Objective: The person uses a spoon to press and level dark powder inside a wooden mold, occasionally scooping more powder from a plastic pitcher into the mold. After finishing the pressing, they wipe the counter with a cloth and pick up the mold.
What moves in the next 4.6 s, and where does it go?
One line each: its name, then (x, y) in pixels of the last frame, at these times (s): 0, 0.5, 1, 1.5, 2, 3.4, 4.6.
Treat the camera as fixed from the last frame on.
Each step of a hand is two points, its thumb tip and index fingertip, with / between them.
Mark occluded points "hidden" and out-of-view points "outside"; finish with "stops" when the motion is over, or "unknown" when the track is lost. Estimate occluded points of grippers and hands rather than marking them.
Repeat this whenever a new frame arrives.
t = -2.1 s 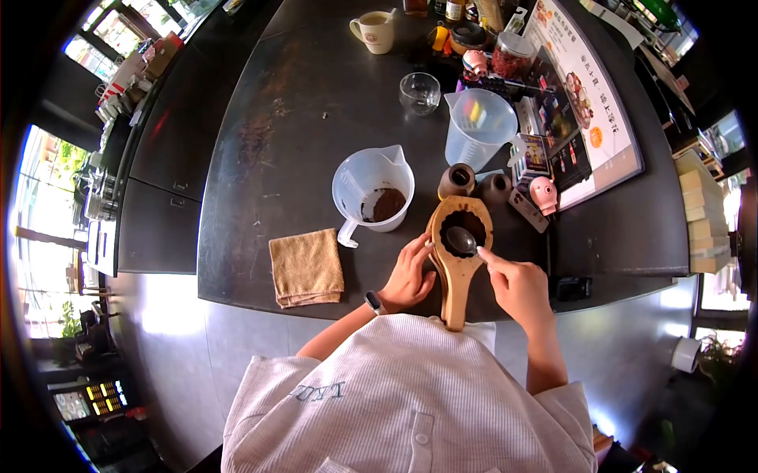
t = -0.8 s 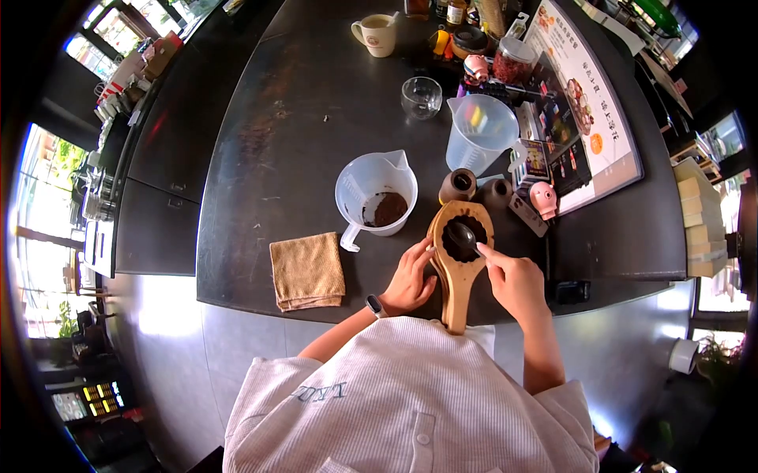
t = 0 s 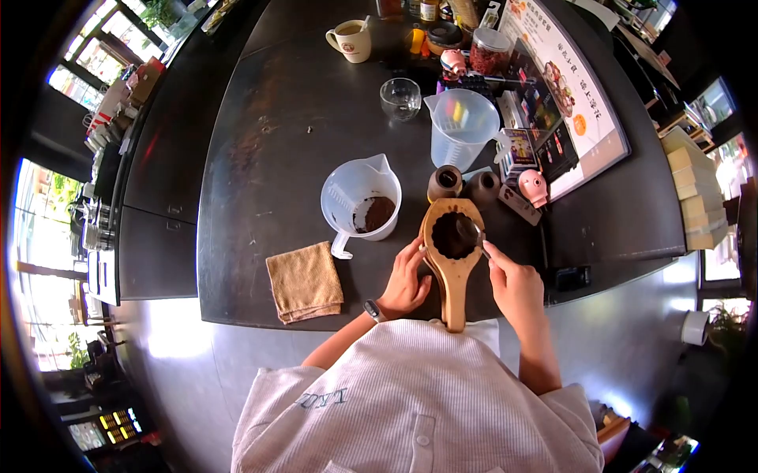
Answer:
right hand: (492, 264)/(486, 245) (486, 264)/(481, 245) (481, 269)/(480, 241) (471, 272)/(470, 244) (466, 269)/(469, 243) (500, 246)/(503, 247) (492, 236)/(501, 235)

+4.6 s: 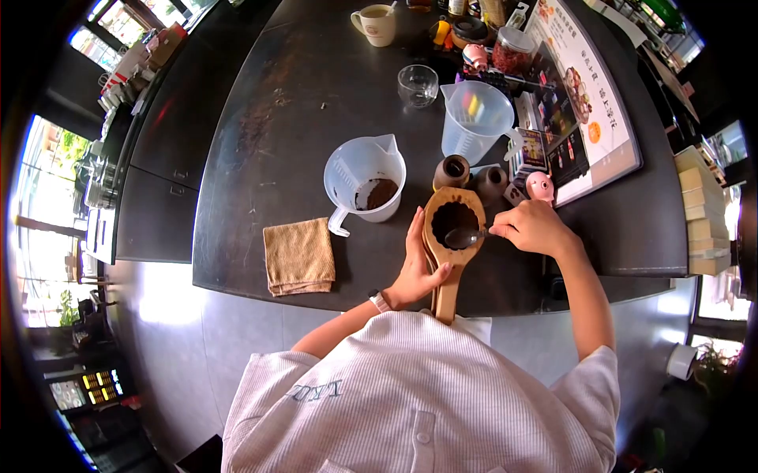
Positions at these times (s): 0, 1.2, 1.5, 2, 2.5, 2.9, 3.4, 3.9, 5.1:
metal spoon: (473, 236) (476, 223) (477, 222) (479, 225) (471, 233) (465, 241) (463, 243) (457, 245) hidden
left hand: (451, 266)/(420, 212) (450, 267)/(419, 210) (452, 267)/(419, 210) (429, 259)/(431, 225) (309, 361)/(402, 364) unknown
right hand: (493, 230)/(502, 232) (500, 214)/(505, 218) (503, 212)/(504, 218) (499, 228)/(500, 226) (486, 244)/(491, 239) (483, 257)/(488, 254) (481, 264)/(487, 261) (465, 264)/(466, 253) (440, 267)/(464, 247)

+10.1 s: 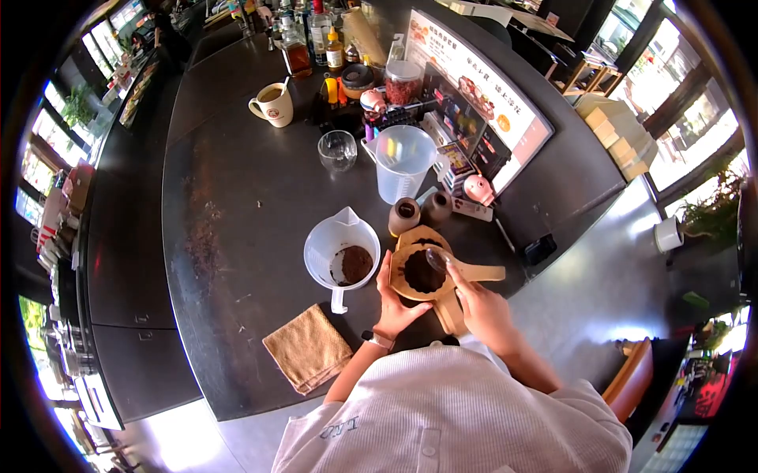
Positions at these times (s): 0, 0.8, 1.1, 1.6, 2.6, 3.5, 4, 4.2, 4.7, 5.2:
metal spoon: (442, 265) (432, 266) (433, 270) (427, 266) (424, 267) (437, 272) (436, 272) (439, 277) (442, 274) (439, 281)
right hand: (461, 295)/(453, 265) (445, 295)/(441, 270) (449, 300)/(443, 274) (443, 297)/(437, 270) (439, 297)/(432, 272) (451, 310)/(444, 275) (446, 307)/(445, 274) (448, 313)/(448, 278) (449, 312)/(450, 279) (447, 318)/(449, 286)

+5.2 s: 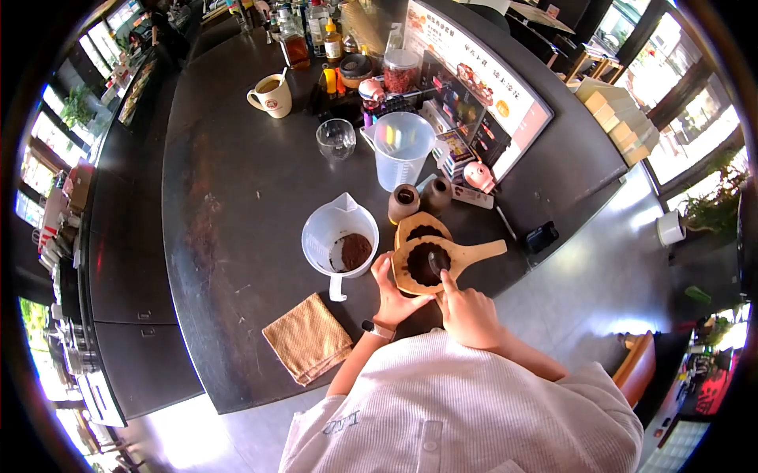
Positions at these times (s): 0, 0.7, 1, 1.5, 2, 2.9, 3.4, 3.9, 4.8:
metal spoon: (439, 267) (435, 269) (440, 262) (460, 240) (443, 240) (400, 263) (368, 279) (397, 263) (446, 238)
wooden paddle mold with fluted cavity: (436, 263) (435, 264) (432, 258) (434, 244) (438, 237) stops
translucent plastic pitcher with dark powder: (340, 239) (340, 239) (340, 239) (340, 239) (340, 239) (360, 275) (360, 285) (367, 275) (329, 253)
left hand: (436, 295)/(386, 258) (435, 296)/(385, 257) (432, 291)/(383, 252) (415, 276)/(382, 246) (362, 308)/(347, 302) (379, 319)/(359, 335) (382, 329)/(358, 347) (377, 322)/(359, 337) (318, 290)/(334, 312)
right hand: (448, 306)/(449, 273) (452, 306)/(446, 274) (453, 295)/(448, 262) (473, 261)/(473, 253) (469, 247)/(469, 241) (385, 259)/(378, 252) (382, 275)/(379, 277) (426, 257)/(420, 252) (476, 234)/(468, 231)

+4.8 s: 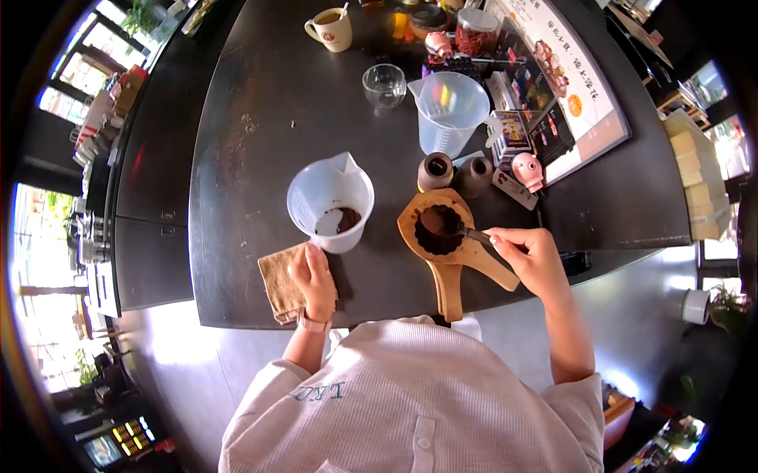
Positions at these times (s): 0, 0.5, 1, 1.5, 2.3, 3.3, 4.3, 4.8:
wooden paddle mold with fluted cavity: (449, 239) (449, 239) (449, 239) (449, 239) (440, 233) (435, 237) stops
translucent plastic pitcher with dark powder: (330, 206) (344, 172) stops
left hand: (307, 242)/(318, 268) (317, 218)/(344, 226) (374, 256)/(369, 250) (395, 231)/(396, 238) (412, 245)/(401, 243) stops

